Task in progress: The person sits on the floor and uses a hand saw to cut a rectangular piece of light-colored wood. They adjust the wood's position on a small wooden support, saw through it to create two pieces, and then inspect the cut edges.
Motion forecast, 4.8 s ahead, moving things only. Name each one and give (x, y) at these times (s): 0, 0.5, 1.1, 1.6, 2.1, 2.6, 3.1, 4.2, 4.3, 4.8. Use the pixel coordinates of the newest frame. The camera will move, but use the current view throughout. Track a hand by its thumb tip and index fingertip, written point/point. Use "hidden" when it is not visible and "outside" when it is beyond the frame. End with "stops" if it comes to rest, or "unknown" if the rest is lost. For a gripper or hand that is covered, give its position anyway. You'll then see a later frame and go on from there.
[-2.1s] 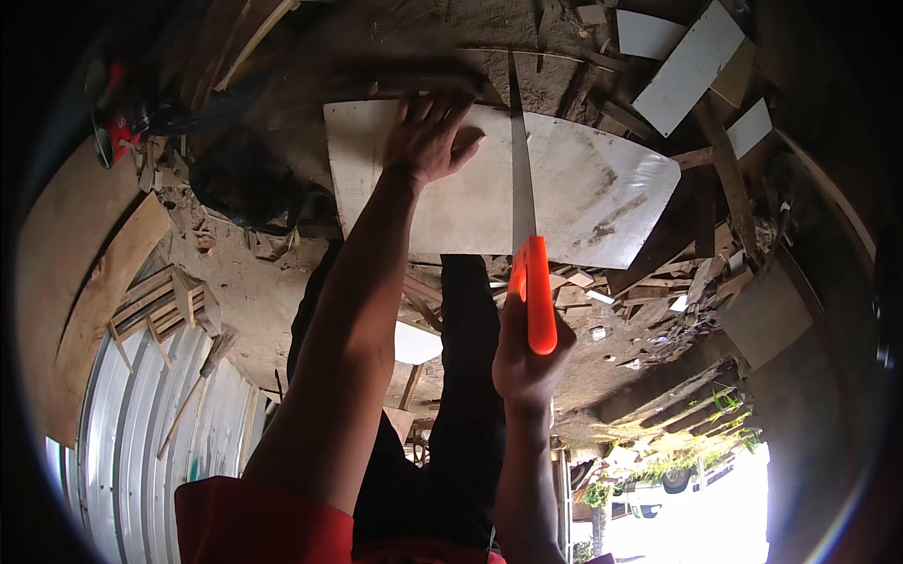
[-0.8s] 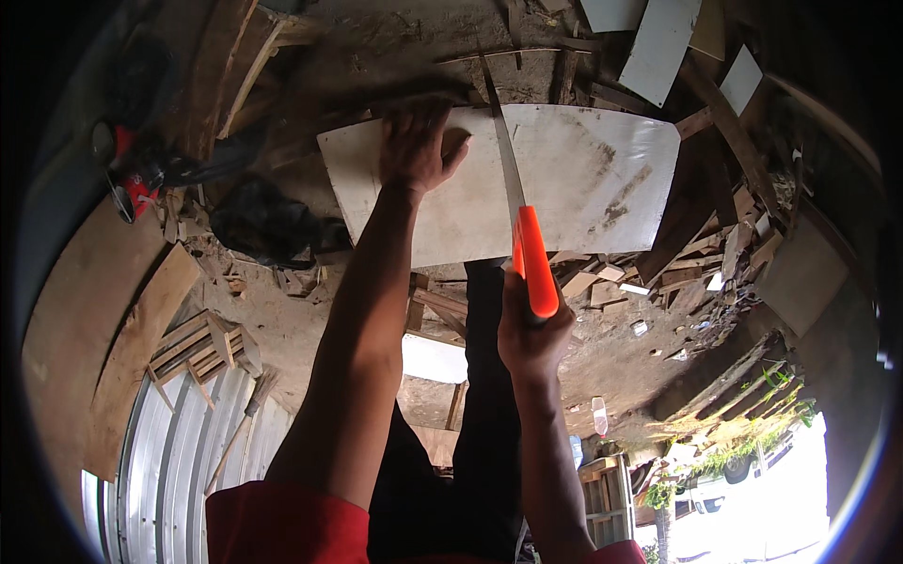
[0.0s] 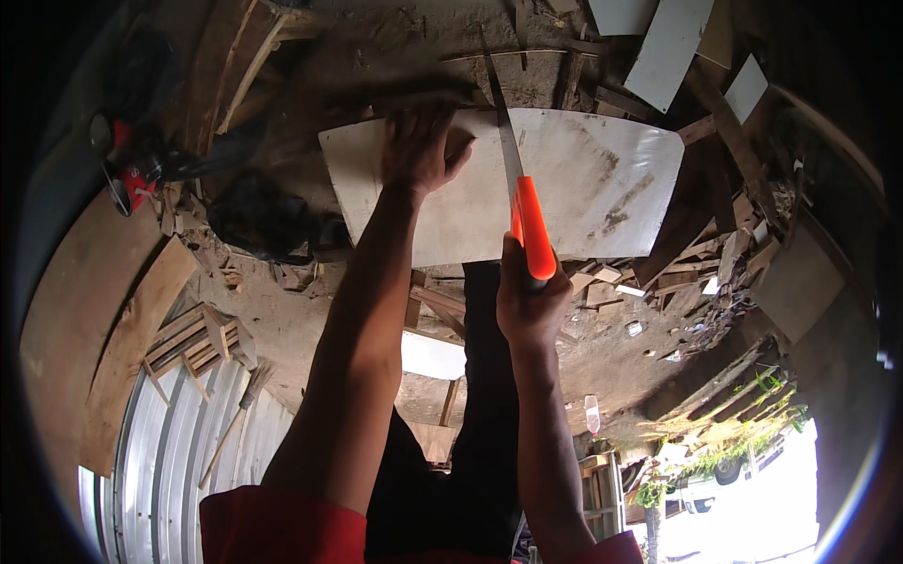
hand saw with orange handle: (519, 176) (530, 288) (617, 259) (600, 328) (573, 409) (529, 397) (508, 378) (513, 363) (511, 363) (511, 315)
light-colored plywood board: (473, 188) (475, 185) (487, 179) (466, 170) (484, 167) (479, 242) (469, 261) (481, 219) (477, 218) (477, 177)
left hand: (467, 142)/(449, 100) (463, 145)/(443, 105) (465, 131)/(447, 93) (461, 89)/(427, 98) (470, 91)/(430, 88) (475, 211)/(437, 193) (468, 243)/(439, 222) (470, 186)/(437, 173) (472, 179)/(438, 167) (479, 111)/(443, 108)
right hand: (506, 269)/(514, 276) (526, 378)/(535, 386) (577, 338)/(561, 345) (575, 418)/(557, 402) (540, 425)/(553, 414) (499, 403)/(494, 396) (483, 387)/(481, 384) (488, 378)/(492, 376) (492, 379)/(495, 377) (495, 351)/(492, 345)

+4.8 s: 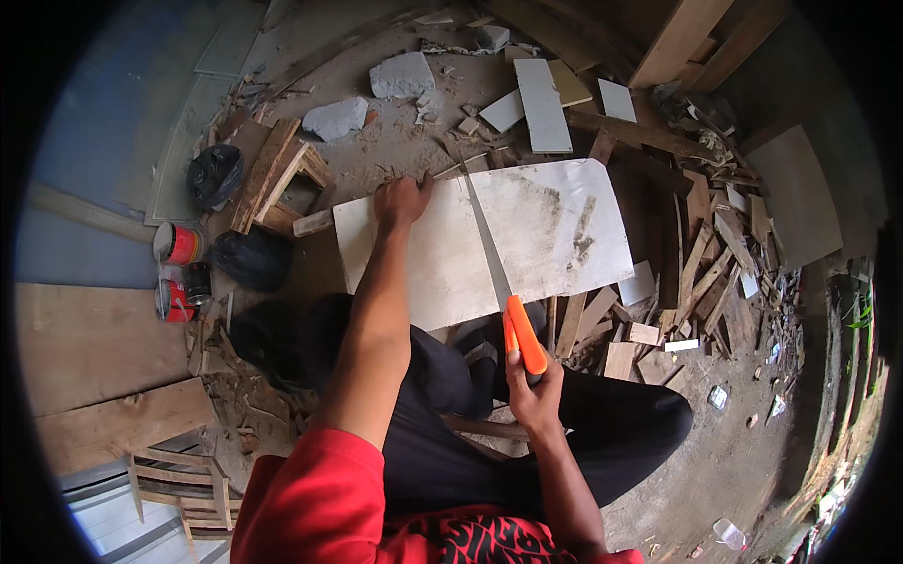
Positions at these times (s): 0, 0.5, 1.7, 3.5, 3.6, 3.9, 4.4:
hand saw with orange handle: (502, 282) (493, 262) (485, 252) (490, 275) (481, 251) (476, 241) (471, 228)
left hand: (429, 175)/(411, 193) (430, 171)/(413, 192) (435, 175)/(431, 184) (429, 174)/(421, 187) stops
right hand: (511, 350)/(510, 359) (502, 323)/(502, 332) (492, 312)/(496, 330) (484, 314)/(484, 323) (480, 300)/(480, 309) (476, 298)/(478, 300) (474, 280)/(478, 286)

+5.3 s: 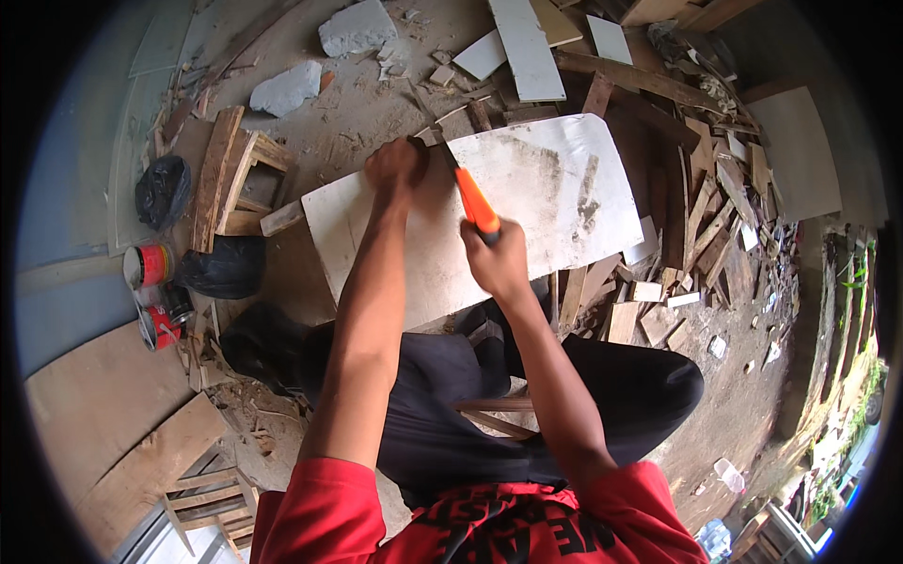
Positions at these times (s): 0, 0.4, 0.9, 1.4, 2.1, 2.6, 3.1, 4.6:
hand saw with orange handle: (460, 172) (504, 293) (497, 292) (507, 312) (459, 172) (457, 176) (463, 209) (506, 323)
light-colored plywood board: (440, 228) (440, 229) (438, 232) (438, 233) (425, 241) (413, 235) (418, 242) (426, 231)
right hand: (470, 228)/(475, 244) (511, 360)/(517, 371) (504, 348)/(507, 360) (520, 380)/(522, 390) (461, 220)/(468, 230) (456, 236)/(461, 239) (471, 265)/(475, 273) (510, 377)/(514, 384)

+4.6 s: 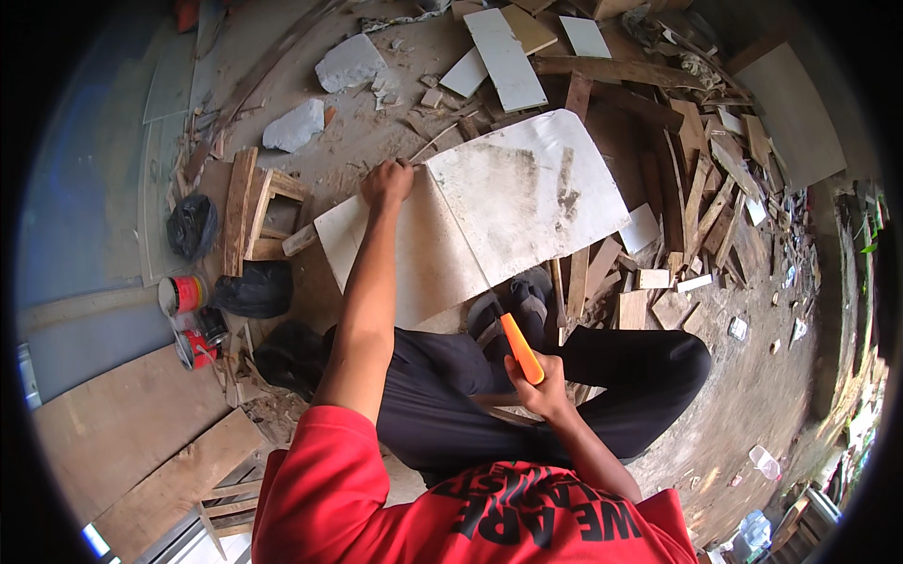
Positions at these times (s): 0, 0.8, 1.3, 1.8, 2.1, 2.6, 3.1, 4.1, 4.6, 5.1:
hand saw with orange handle: (502, 313) (472, 233) (490, 272) (467, 231) (471, 230) (507, 310) (460, 214) (461, 228) (475, 242) (519, 348)
light-colored plywood board: (435, 240) (446, 238) (455, 244) (440, 239) (445, 236) (445, 231) (444, 236) (444, 234) (449, 240) (451, 239)
left hand: (400, 158)/(392, 172) (407, 163)/(405, 174) (422, 161)/(418, 173) (404, 156)/(399, 169) (405, 159)/(404, 170) (402, 157)/(400, 169) (403, 163)/(403, 171) (406, 158)/(400, 170) (419, 164)/(415, 171) (417, 160)/(411, 170)
right hand: (509, 363)/(515, 370) (483, 271)/(494, 291) (497, 323)/(501, 339) (471, 278)/(479, 287) (477, 269)/(489, 286) (517, 364)/(527, 378) (469, 250)/(481, 262) (469, 269)/(477, 276) (479, 283)/(484, 288) (526, 408)/(533, 417)

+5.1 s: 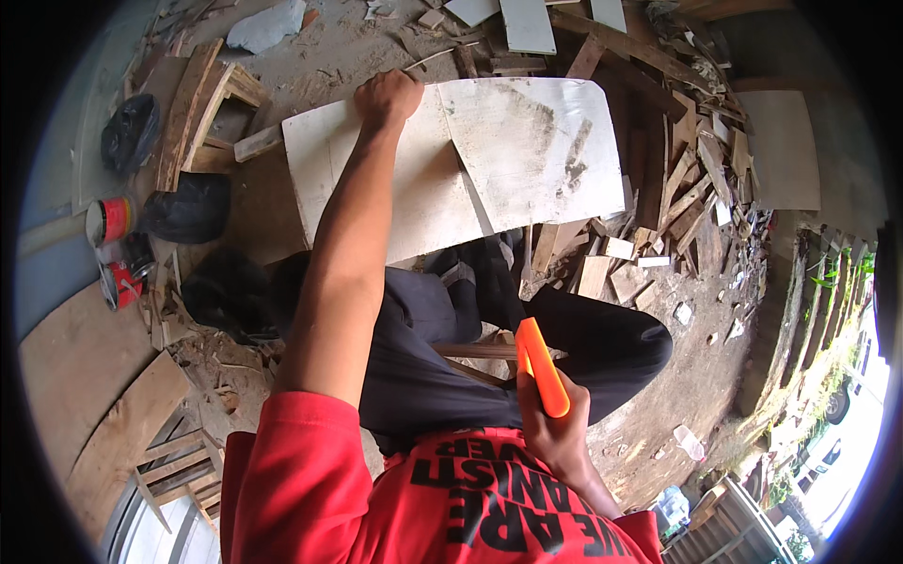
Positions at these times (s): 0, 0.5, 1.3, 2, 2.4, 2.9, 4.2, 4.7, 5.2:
hand saw with orange handle: (516, 303) (479, 197) (473, 189) (478, 211) (480, 209) (529, 274) (527, 300) (514, 231) (491, 221)
light-colored plywood board: (426, 169) (426, 169) (402, 166) (399, 176) (401, 167) (419, 164) (423, 169) (421, 175) (383, 175)
left hand: (409, 76)/(397, 87) (412, 76)/(400, 87) (444, 193)/(440, 160) (452, 190)/(445, 155) (446, 182)/(433, 149) (435, 98)/(423, 71) (429, 79)/(402, 84) (431, 82)/(404, 99) (426, 78)/(396, 93)
right hand: (523, 372)/(526, 381) (480, 240)/(483, 252) (474, 238)/(477, 245) (470, 262)/(473, 262) (470, 264)/(473, 270) (532, 341)/(529, 349) (540, 390)/(539, 389) (520, 265)/(523, 284) (494, 270)/(495, 280)

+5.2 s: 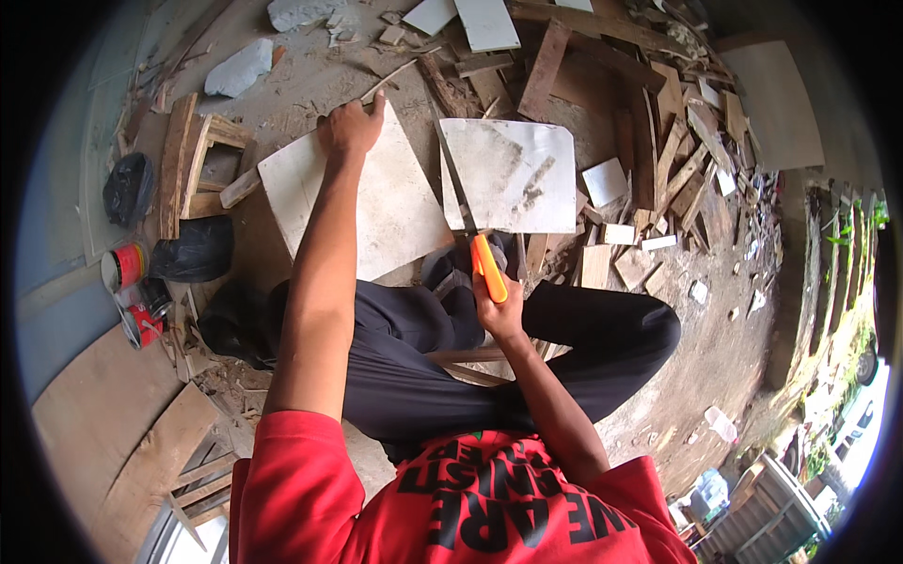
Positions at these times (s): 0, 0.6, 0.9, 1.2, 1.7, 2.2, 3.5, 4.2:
hand saw with orange handle: (470, 226) (585, 194) stops
light-colored plywood board: (361, 197) (356, 210) (320, 249) (302, 273) (348, 256) (362, 247) (250, 243) (304, 220)
small wooden support frame: hidden (296, 156) (296, 156) (296, 156) (296, 156) (308, 161) (312, 284) (337, 282)
left hand: (383, 97)/(360, 117) (363, 102)/(338, 124) (258, 134)/(254, 151) (171, 274)/(187, 235) (230, 250)/(242, 220) (277, 255)/(288, 237) (222, 298)/(245, 285) (244, 295)/(258, 299)
right hand: (476, 275)/(480, 285) (426, 259)/(433, 257) (398, 269)/(397, 261) (417, 282)/(421, 256) (439, 245)/(445, 238) (428, 210)/(431, 194) (326, 237)/(349, 240) (371, 225)/(388, 212)

